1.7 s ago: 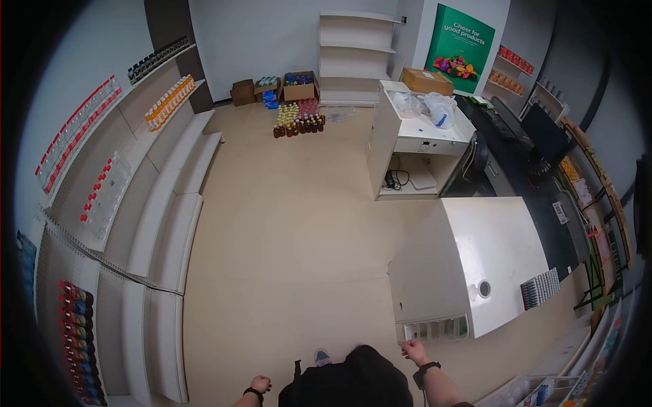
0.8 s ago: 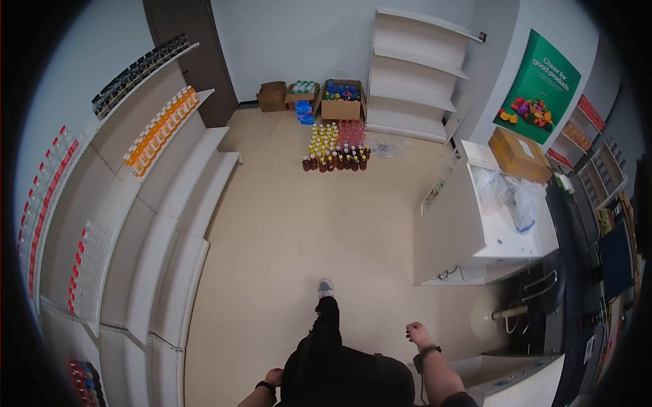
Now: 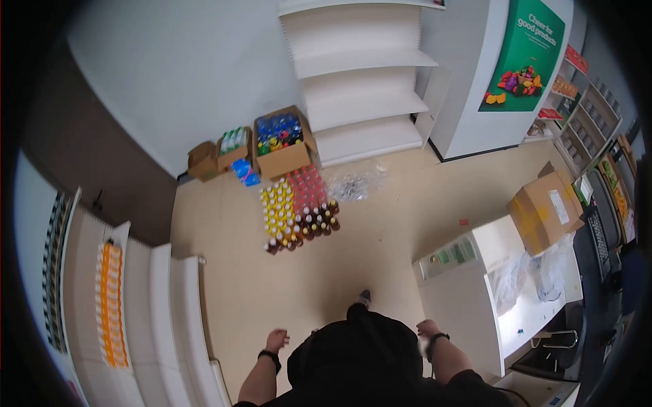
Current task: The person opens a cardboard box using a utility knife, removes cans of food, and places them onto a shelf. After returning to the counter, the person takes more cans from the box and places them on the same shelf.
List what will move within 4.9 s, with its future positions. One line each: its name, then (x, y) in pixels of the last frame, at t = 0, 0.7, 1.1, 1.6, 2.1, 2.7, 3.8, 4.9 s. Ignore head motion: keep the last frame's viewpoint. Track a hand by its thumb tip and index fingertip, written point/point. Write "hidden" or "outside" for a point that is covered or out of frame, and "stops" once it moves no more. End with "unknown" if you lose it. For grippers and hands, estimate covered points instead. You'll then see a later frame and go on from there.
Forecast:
brown cardboard box: (545, 211) (545, 211) (545, 211) (553, 217) (550, 217) (536, 219) (539, 223) (541, 216)
porridge can with white lid: hidden hidden hidden hidden hidden hidden (564, 215) (577, 202)
left hand: (285, 330)/(286, 331) (349, 168)/(349, 169) (471, 129)/(473, 131) (553, 180)/(554, 187) (561, 171)/(566, 178) (560, 210)/(570, 222) (560, 205)/(569, 218) (550, 204)/(554, 214)
right hand: (416, 326)/(416, 327) (476, 156)/(478, 156) (533, 152)/(539, 154) (564, 176)/(571, 185) (574, 195)/(579, 211) (573, 196)/(577, 212) (573, 196)/(577, 210) (577, 191)/(580, 199)

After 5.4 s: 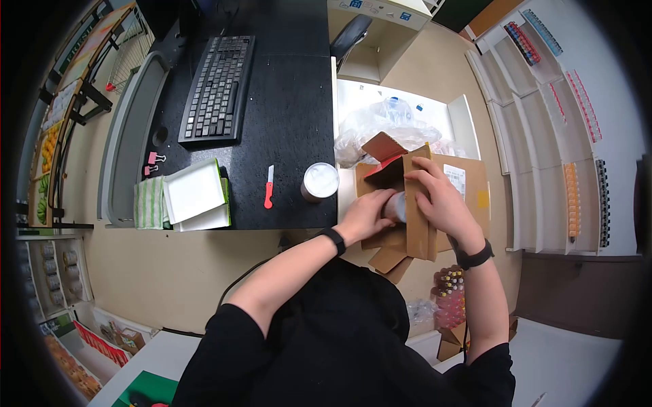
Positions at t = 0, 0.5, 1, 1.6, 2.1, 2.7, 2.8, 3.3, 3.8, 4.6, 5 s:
brown cardboard box: (425, 203) (430, 190) (430, 190) (430, 190) (430, 190) (430, 190) (430, 190) (430, 190) (430, 190) hidden hidden
porridge can with white lid: (319, 182) (319, 182) (321, 191) (510, 303) (536, 283) (561, 232) (561, 224) (550, 157) (523, 75) (471, 6) outside
porridge can with white lid: (395, 208) (289, 230) (268, 229) (500, 291) (540, 264) (561, 218) (561, 213) (550, 150) (522, 70) (467, 2) outside
left hand: (390, 223)/(394, 194) (296, 248)/(287, 213) (278, 248)/(267, 212) (496, 286)/(488, 274) (534, 248)/(537, 267) (560, 214)/(555, 216) (560, 210)/(556, 208) (547, 143)/(543, 143) (517, 65)/(513, 65) outside outside
right hand: (424, 193)/(411, 177) (351, 200)/(338, 161) (347, 209)/(338, 175) (508, 312)/(522, 284) (543, 283)/(543, 276) (566, 231)/(564, 230) (566, 222)/(563, 221) (553, 154)/(549, 151) (525, 72)/(520, 70) (472, 2)/(465, 2) outside

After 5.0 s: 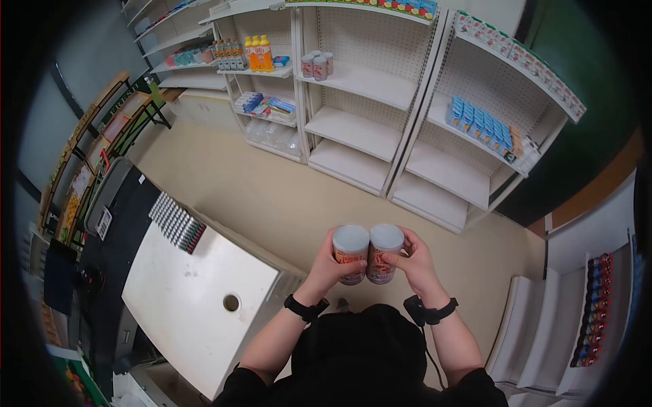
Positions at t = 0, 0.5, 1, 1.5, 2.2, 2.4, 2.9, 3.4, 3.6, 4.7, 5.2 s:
porridge can with white lid: (384, 252) (362, 101) (341, 65) (337, 59) (337, 59) (337, 59) (337, 59) (337, 59) (337, 59) hidden hidden
porridge can with white lid: (350, 253) (329, 113) (304, 69) (306, 56) (337, 69) (335, 71) (334, 70) (333, 69) (333, 69) hidden hidden
left hand: (365, 262)/(351, 231) (340, 127)/(328, 112) (312, 78)/(305, 70) (309, 67)/(311, 57) (325, 54)/(330, 48) (321, 61)/(330, 56) (322, 62)/(329, 58) (293, 81)/(296, 77) (284, 127)/(286, 127) (434, 354)/(433, 352) outside
right hand: (383, 255)/(389, 228) (359, 103)/(370, 93) (338, 66)/(350, 60) (336, 64)/(347, 53) (330, 78)/(342, 74) (329, 80)/(341, 76) (329, 80)/(340, 74) (344, 86)/(350, 77) (350, 92)/(350, 86) (343, 286)/(338, 281) (298, 401)/(295, 396)

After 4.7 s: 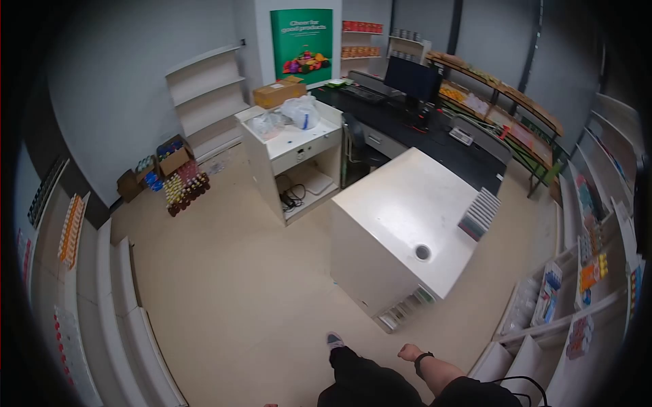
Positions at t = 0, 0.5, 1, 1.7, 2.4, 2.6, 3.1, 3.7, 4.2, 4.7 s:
brown cardboard box: (279, 95) (279, 95) (279, 95) (279, 95) (279, 95) (279, 95) (283, 92) (278, 110) (291, 103) (320, 86)
left hand: (276, 404)/(277, 405) (200, 337)/(203, 338) (182, 281)/(184, 285) (175, 175)/(176, 178) (207, 129)/(208, 130) (235, 107)/(236, 109) (290, 82)/(291, 85) (290, 77)/(288, 83) (302, 82)/(306, 87) (326, 83)/(326, 88)
right hand: (396, 355)/(400, 352) (294, 273)/(299, 273) (237, 188)/(240, 189) (218, 126)/(219, 126) (246, 97)/(250, 96) (257, 93)/(262, 93) (266, 83)/(270, 83) (252, 109)/(255, 113) (268, 102)/(272, 106) (307, 66)/(309, 68)

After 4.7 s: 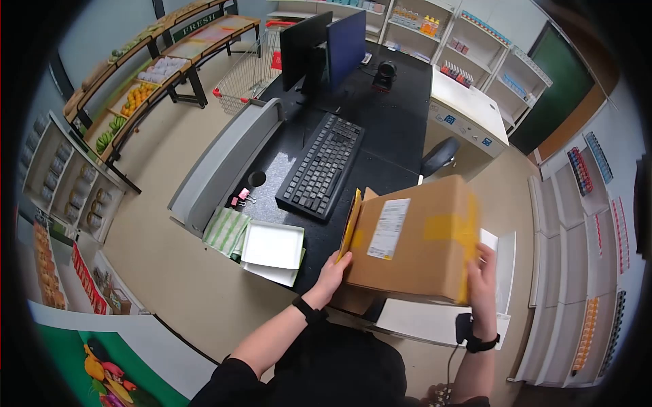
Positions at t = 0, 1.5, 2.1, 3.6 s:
brown cardboard box: (410, 241) (414, 240) (439, 268) (430, 248)
porridge can with white lid: hidden hidden (375, 241) (388, 287)
porridge can with white lid: hidden hidden (411, 229) (379, 231)
left hand: (349, 254)/(354, 251) (341, 255)/(350, 252) (403, 298)/(398, 262) (367, 246)/(378, 219)
right hand: (470, 261)/(475, 245) (480, 274)/(478, 255) (480, 305)/(471, 299) (367, 298)/(399, 271)

